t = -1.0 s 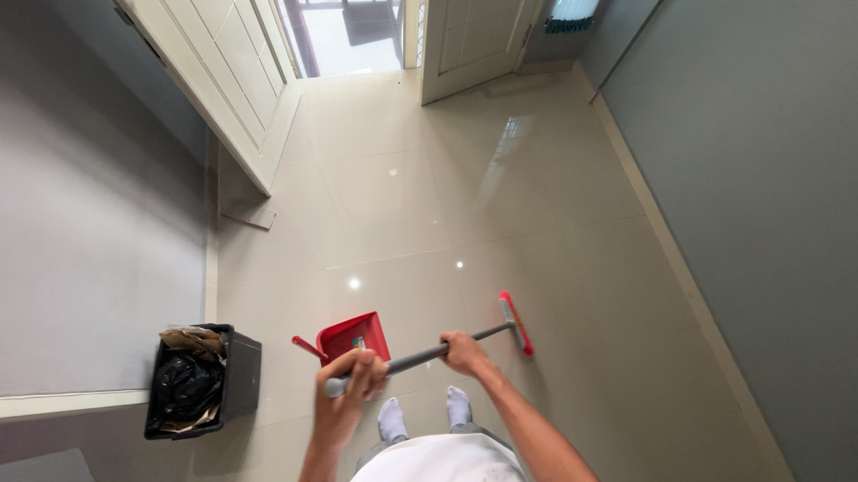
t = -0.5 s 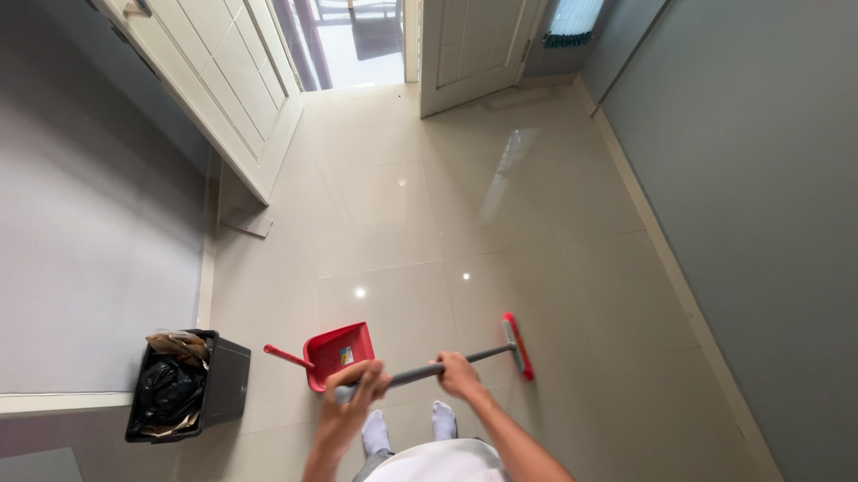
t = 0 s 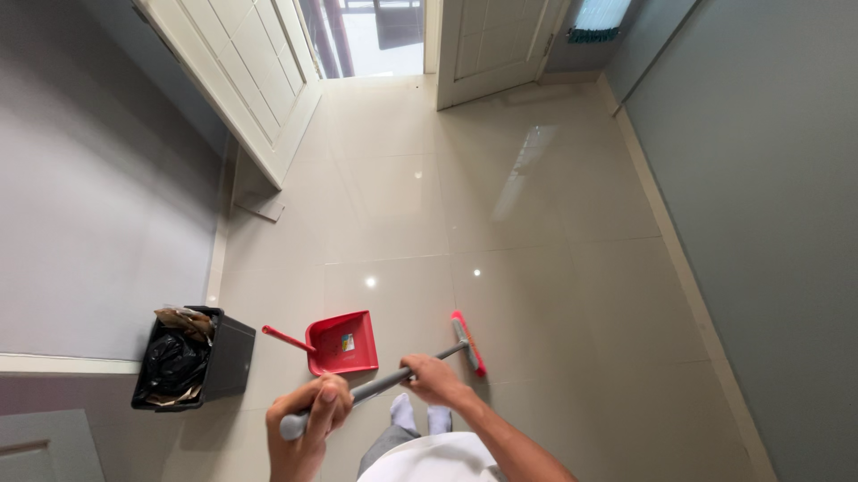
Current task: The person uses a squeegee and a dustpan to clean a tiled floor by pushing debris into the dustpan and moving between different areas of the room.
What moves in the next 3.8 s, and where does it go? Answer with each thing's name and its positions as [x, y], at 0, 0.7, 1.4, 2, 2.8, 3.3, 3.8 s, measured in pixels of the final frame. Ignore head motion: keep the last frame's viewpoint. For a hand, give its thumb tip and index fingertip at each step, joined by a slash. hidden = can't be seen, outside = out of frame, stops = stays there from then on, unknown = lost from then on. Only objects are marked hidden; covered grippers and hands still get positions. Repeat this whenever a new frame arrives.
red squeegee with gray handle: [444, 353] [486, 364] [534, 346] [532, 364] [584, 336] [547, 362] [614, 349]
left hand: [329, 381]/[328, 417] [413, 380]/[405, 412] [454, 363]/[458, 376] [475, 381]/[468, 410] [528, 344]/[520, 369] [509, 362]/[499, 400] [545, 349]/[545, 379]
right hand: [398, 384]/[405, 376] [449, 382]/[448, 374] [494, 360]/[492, 355] [481, 376]/[488, 383] [527, 343]/[539, 350] [487, 368]/[498, 375] [550, 359]/[551, 360]

